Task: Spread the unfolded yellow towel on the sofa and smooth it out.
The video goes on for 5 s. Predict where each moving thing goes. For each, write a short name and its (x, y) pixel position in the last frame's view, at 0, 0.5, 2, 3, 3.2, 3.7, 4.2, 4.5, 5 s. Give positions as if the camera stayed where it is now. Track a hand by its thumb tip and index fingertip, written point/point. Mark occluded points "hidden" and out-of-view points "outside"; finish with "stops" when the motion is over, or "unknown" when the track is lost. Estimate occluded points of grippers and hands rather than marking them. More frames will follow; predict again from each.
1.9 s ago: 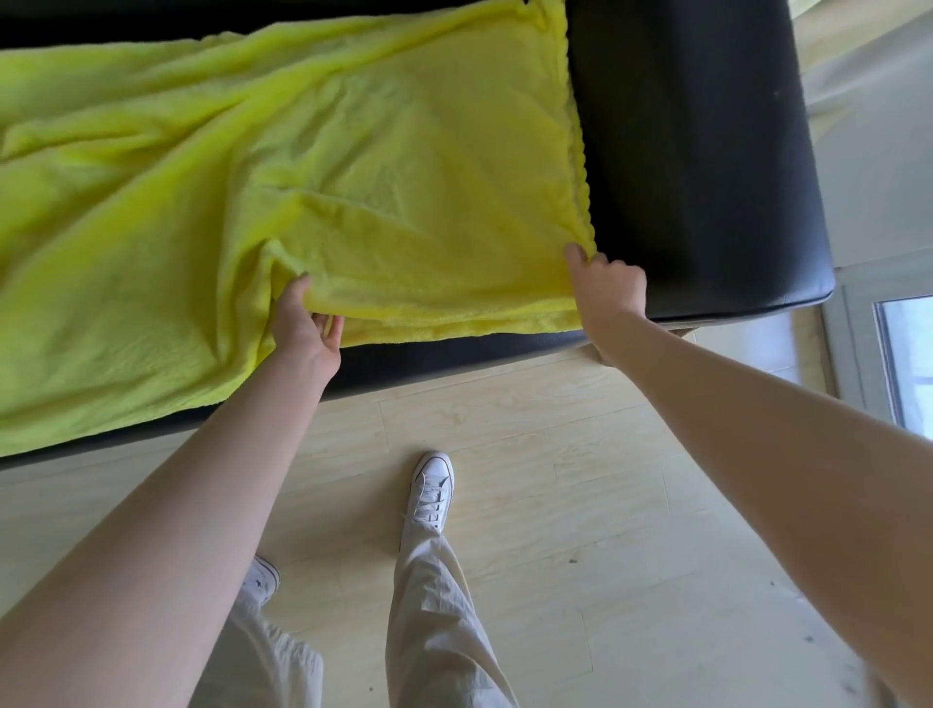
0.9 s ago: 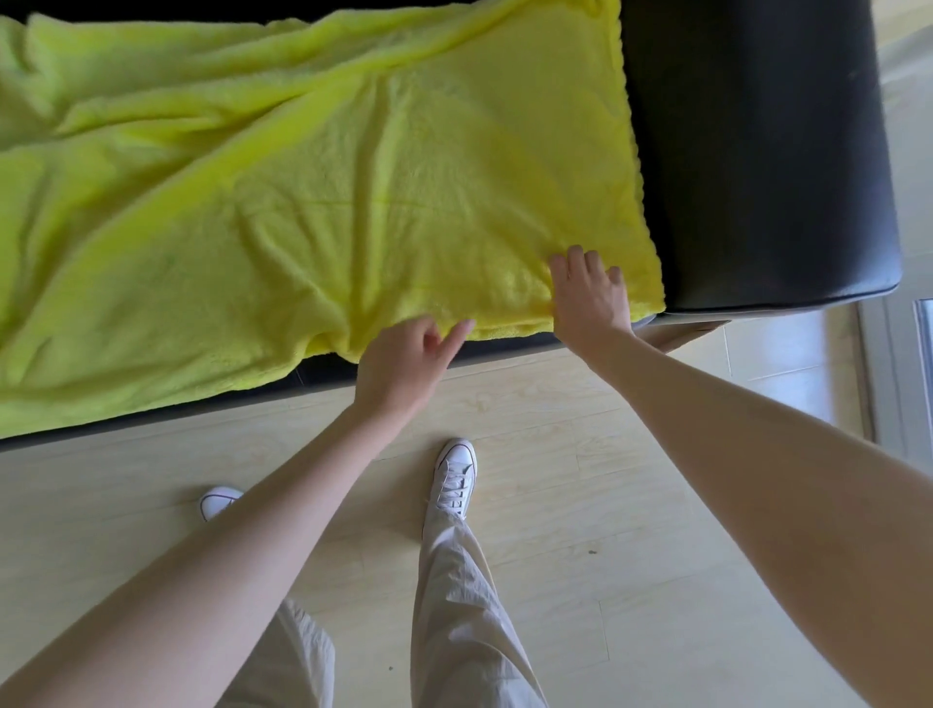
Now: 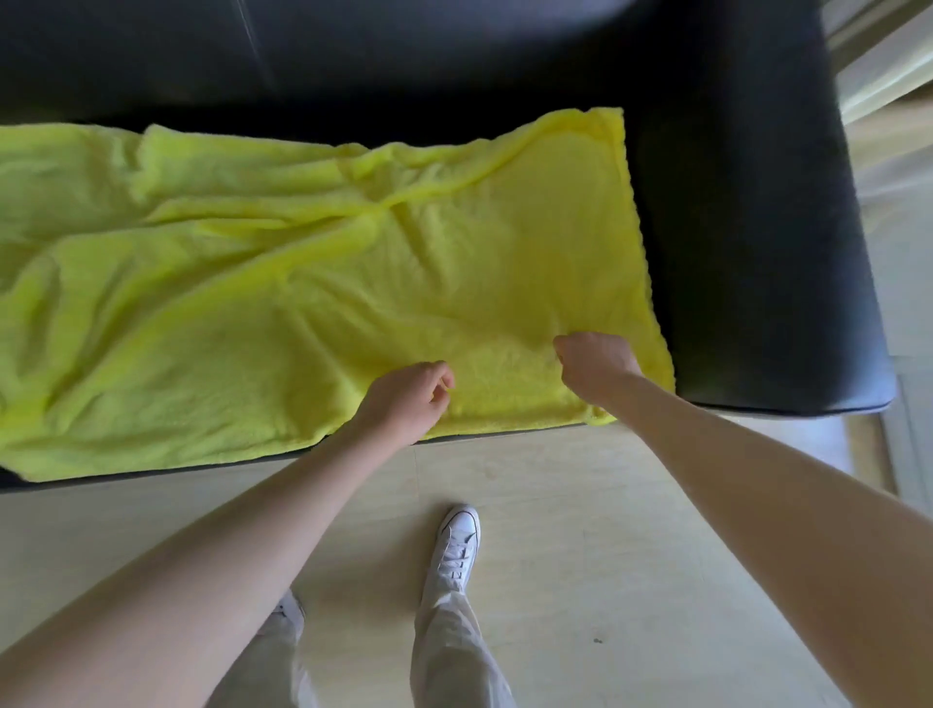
yellow towel: (321, 292) (332, 279) (354, 267) (339, 236) (345, 249) (340, 256) (377, 285) (371, 285) (372, 277)
left hand: (441, 385)/(449, 380) (319, 155)/(337, 148) (414, 148)/(388, 109) (461, 229)/(451, 212) (468, 263)/(462, 260) (471, 277)/(466, 282) (396, 112)/(402, 110) (403, 136)/(398, 132) (408, 147)/(384, 108)
right hand: (587, 358)/(570, 363) (549, 178)/(544, 140) (521, 218)/(570, 182) (586, 196)/(593, 189) (587, 208)/(591, 202) (587, 230)/(600, 214) (617, 135)/(619, 99) (615, 113)/(617, 99) (579, 126)/(621, 86)

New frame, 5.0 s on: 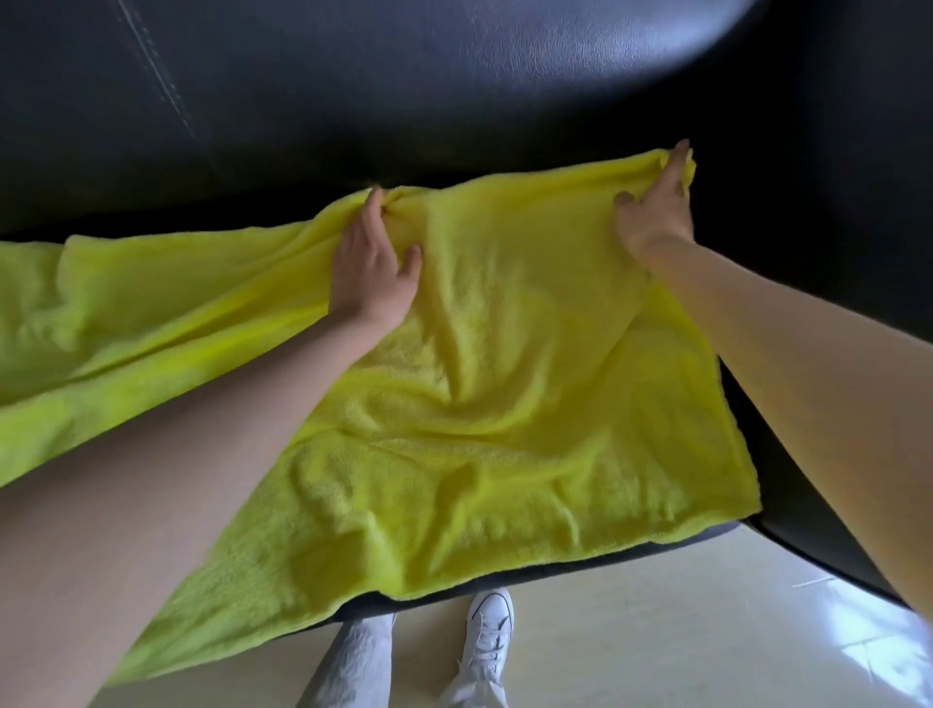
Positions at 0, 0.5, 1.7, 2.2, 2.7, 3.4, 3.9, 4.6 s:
yellow towel: (379, 401) (347, 412) (189, 441) (163, 428) (177, 415) outside outside outside
left hand: (413, 242)/(378, 192) (561, 567)/(546, 519) outside outside outside outside outside outside
right hand: (628, 196)/(683, 142) (643, 450)/(653, 414) (252, 342)/(250, 300) (219, 271)/(237, 224) (288, 287)/(319, 238) outside outside outside

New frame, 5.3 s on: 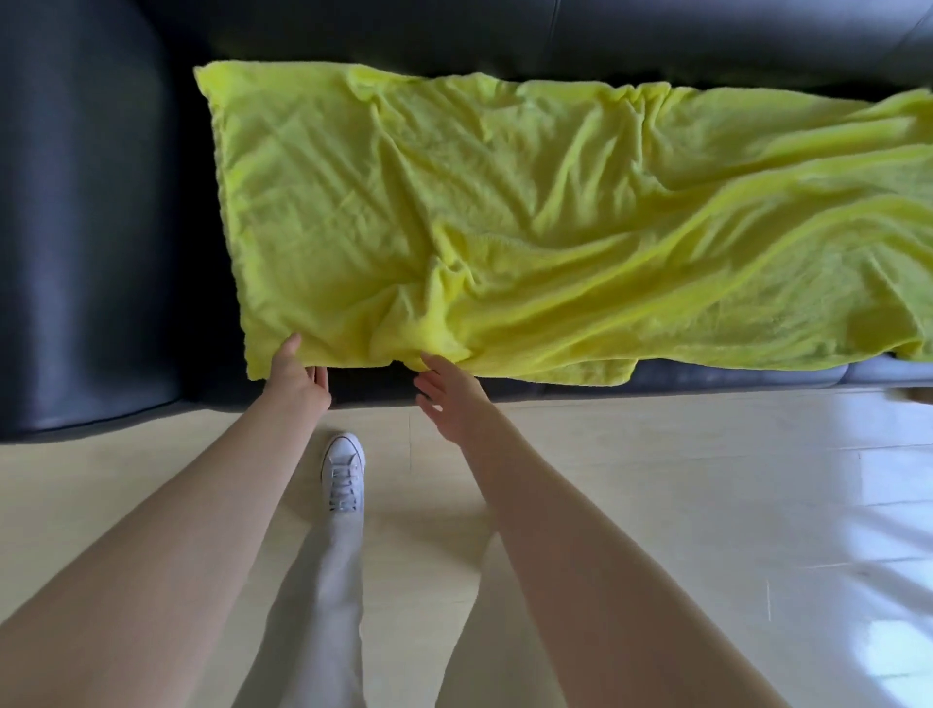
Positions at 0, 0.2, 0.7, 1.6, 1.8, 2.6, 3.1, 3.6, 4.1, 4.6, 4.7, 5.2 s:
yellow towel: (569, 226) (550, 224) (513, 227) (542, 235) (573, 243) (635, 240) (631, 255) (634, 255) (633, 255) (670, 254) (687, 254) (743, 247)
left hand: (302, 324)/(303, 342) (260, 323)/(257, 334) (208, 349)/(213, 371) (519, 378)/(529, 394) (567, 355)/(569, 367) (630, 373)/(611, 330) (607, 381)/(568, 372) (566, 388)/(566, 380) (604, 376)/(595, 387) (695, 406)/(680, 399) (746, 390)/(736, 348) (721, 366)/(725, 313)
right hand: (417, 357)/(417, 367) (383, 350)/(389, 366) (360, 373)/(371, 382) (541, 364)/(531, 372) (615, 352)/(602, 351) (718, 362)/(729, 359) (778, 374)/(770, 376) (732, 366)/(729, 367) (758, 353)/(743, 361) (801, 364)/(785, 386) (825, 356)/(819, 393) (918, 326)/(870, 330)

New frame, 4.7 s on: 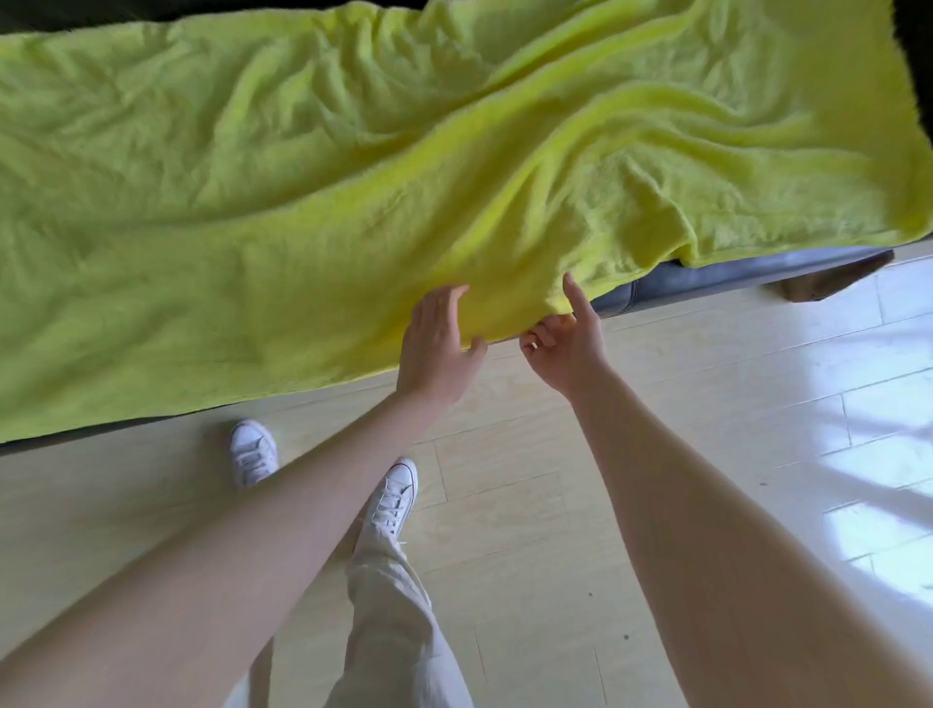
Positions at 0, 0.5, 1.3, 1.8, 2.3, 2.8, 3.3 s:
yellow towel: (415, 190) (494, 163) (569, 144) (579, 148) (550, 142) (485, 154) (455, 150)
left hand: (476, 333)/(462, 287) (478, 309)/(474, 249) (550, 303)/(531, 262) (557, 323)/(540, 259) (545, 255)/(536, 230) (390, 60)/(384, 23) (365, 34)/(324, 5)
right hand: (558, 277)/(560, 320) (659, 224)/(630, 238) (734, 219)/(723, 232) (755, 273)/(764, 271) (725, 204)/(727, 163) (548, 12)/(538, 0) (508, 18)/outside

